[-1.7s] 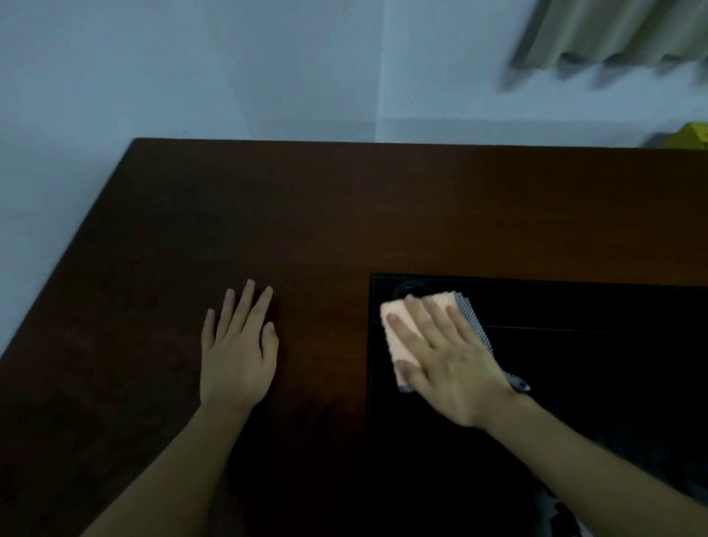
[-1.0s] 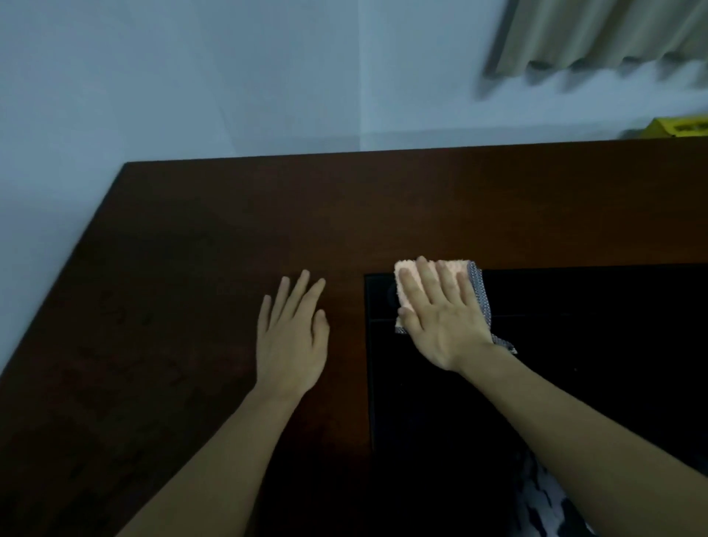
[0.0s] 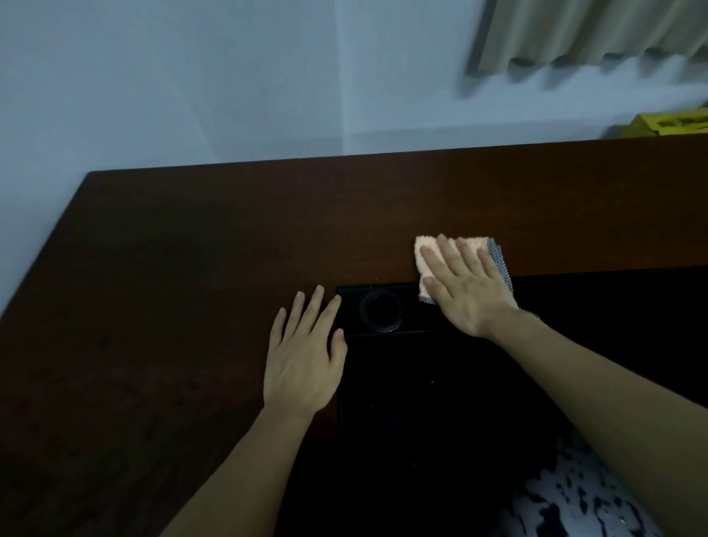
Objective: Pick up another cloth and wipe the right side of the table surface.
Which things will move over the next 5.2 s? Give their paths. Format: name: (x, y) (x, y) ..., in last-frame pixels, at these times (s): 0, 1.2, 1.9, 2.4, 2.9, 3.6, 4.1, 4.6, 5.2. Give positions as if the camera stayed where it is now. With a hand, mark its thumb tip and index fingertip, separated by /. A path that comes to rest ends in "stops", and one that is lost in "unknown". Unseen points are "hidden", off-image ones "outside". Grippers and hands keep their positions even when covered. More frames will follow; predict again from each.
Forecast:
pink cloth with blue trim: (462, 270) (526, 288) (553, 242) (591, 252) (605, 341) (690, 318) (541, 335) (594, 322) (685, 312)
left hand: (337, 327)/(334, 293) (398, 318)/(389, 288) (418, 312)/(409, 279) (419, 314)/(408, 282) (418, 317)/(406, 284) (420, 319)/(412, 284) (428, 318)/(415, 281) (438, 323)/(431, 287) (580, 284)/(574, 254)
right hand: (429, 275)/(428, 243) (494, 293)/(487, 256) (519, 250)/(515, 219) (557, 259)/(546, 225) (578, 363)/(551, 323) (646, 311)/(647, 272) (507, 345)/(497, 301) (556, 317)/(560, 278) (649, 305)/(646, 268)

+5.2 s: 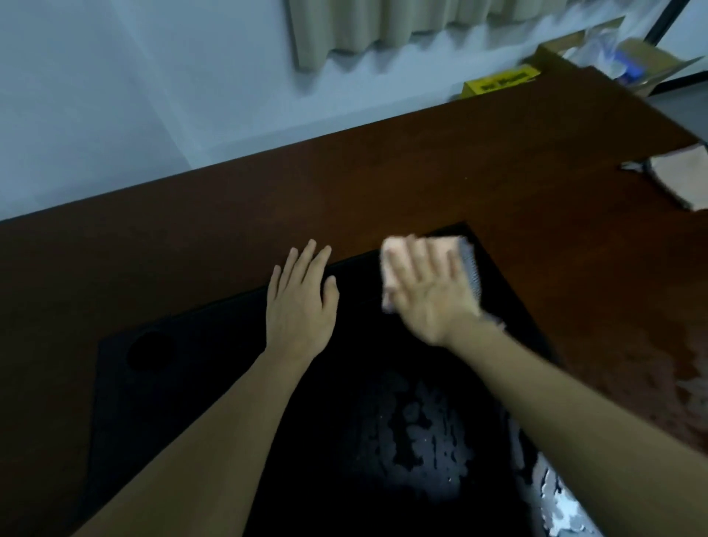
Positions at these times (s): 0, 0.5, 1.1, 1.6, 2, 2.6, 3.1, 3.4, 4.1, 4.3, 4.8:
pink cloth with blue trim: (429, 276) (462, 207) (462, 201) (504, 218) (470, 293) (477, 301) (484, 285) (567, 217) (556, 177) (528, 191) (573, 180)
left hand: (328, 276)/(326, 247) (350, 261)/(344, 238) (347, 264)/(343, 239) (347, 261)/(343, 238) (348, 261)/(344, 240) (350, 262)/(344, 239) (368, 246)/(360, 224) (453, 221)/(445, 199) (457, 223)/(449, 202) stops
right hand: (397, 278)/(399, 242) (432, 210)/(432, 183) (432, 209)/(431, 180) (475, 225)/(469, 193) (445, 309)/(429, 264) (453, 314)/(440, 272) (463, 296)/(449, 254) (543, 214)/(538, 185) (533, 176)/(528, 148) (507, 193)/(502, 165) (548, 182)/(544, 156)

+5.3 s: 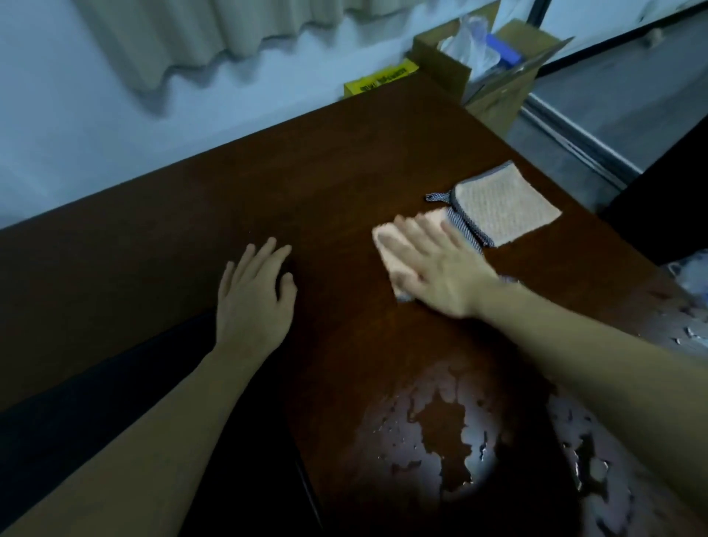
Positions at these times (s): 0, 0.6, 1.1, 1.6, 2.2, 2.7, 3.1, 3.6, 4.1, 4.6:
pink cloth with blue trim: (428, 251) (440, 290) (440, 290) (440, 290) (440, 290) (427, 254) (417, 229) (490, 217) (498, 218) (469, 269)
pink cloth with gray-blue trim: (503, 204) (503, 204) (475, 166) (426, 107) (416, 95) stops
left hand: (286, 270)/(287, 244) (333, 186)/(330, 163) (338, 184)/(333, 160) stops
right hand: (396, 271)/(384, 228) (456, 230)/(442, 198) (448, 181)/(443, 152) (400, 115)/(399, 95) (399, 128)/(390, 114) unknown

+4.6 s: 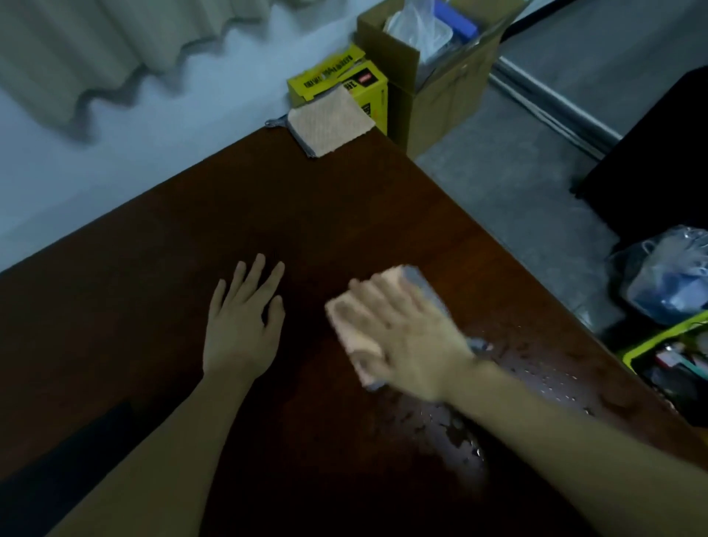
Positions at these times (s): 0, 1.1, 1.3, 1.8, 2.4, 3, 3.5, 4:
pink cloth with blue trim: (389, 324) (399, 360) (402, 431) (394, 387) (446, 322) (574, 401) (469, 473) (534, 433)
left hand: (276, 294)/(277, 260) (276, 296)/(278, 261) (275, 296)/(279, 262) (275, 294)/(278, 259) (280, 293)/(278, 262) (319, 458)/(314, 410) (311, 460)/(304, 412) (310, 458)/(305, 409)
right hand: (362, 349)/(348, 300) (358, 368)/(368, 315) (358, 462)/(361, 399) (347, 406)/(357, 346) (399, 337)/(397, 286) (533, 418)/(523, 359) (426, 505)/(405, 439) (479, 448)/(475, 386)

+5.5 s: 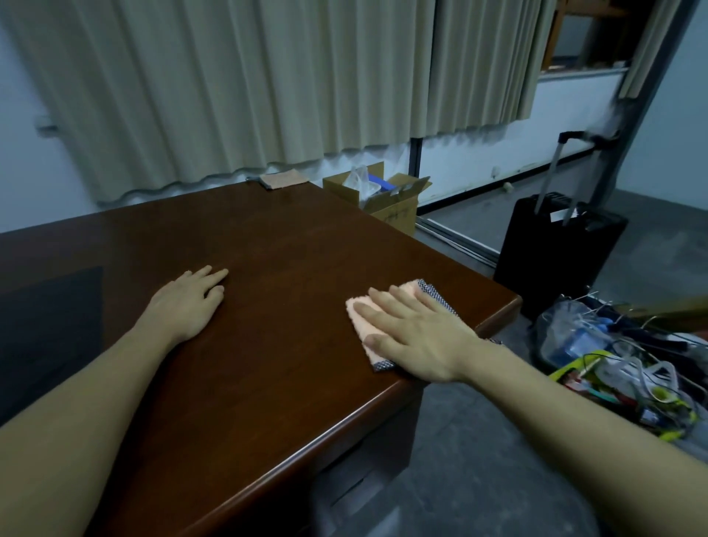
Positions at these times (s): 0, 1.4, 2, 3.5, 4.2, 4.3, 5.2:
pink cloth with blue trim: (403, 323) (279, 299) (140, 352) (129, 350) (91, 336) (124, 310) outside
left hand: (222, 284)/(226, 268) (104, 317)/(118, 302) outside outside outside outside outside
right hand: (368, 333)/(357, 297) (250, 314)/(241, 285) (88, 381)/(74, 346) (77, 376)/(70, 342) (25, 365)/(33, 329) (65, 330)/(73, 298) outside

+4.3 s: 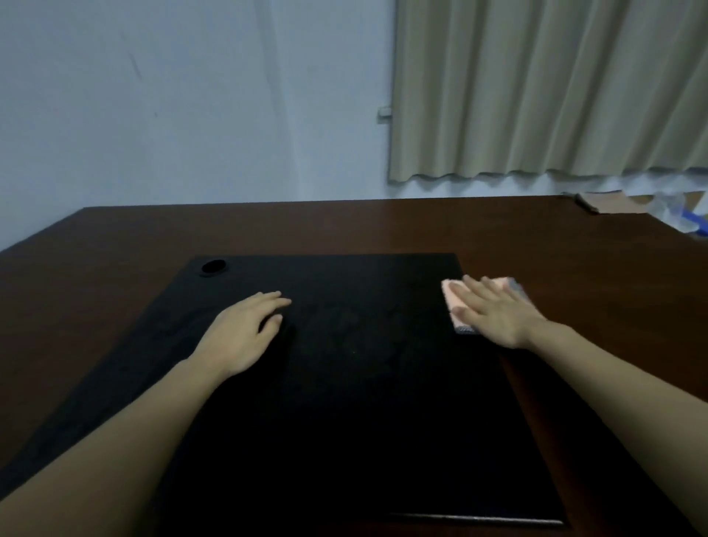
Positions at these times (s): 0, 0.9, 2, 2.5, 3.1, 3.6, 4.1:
pink cloth with blue trim: (487, 304) (368, 323) (383, 302) (326, 336) (290, 325) (284, 330) (200, 346)
left hand: (278, 314)/(289, 298) (204, 327)/(214, 313) (202, 327)/(213, 313) (202, 329)/(214, 313) (209, 324)/(215, 302) (312, 332)/(310, 296) (235, 342)/(230, 306)
right hand: (455, 307)/(452, 280) (331, 328)/(335, 298) (346, 306)/(349, 281) (291, 352)/(293, 317) (295, 301)/(304, 280) (336, 301)/(333, 281) (278, 286)/(281, 277)

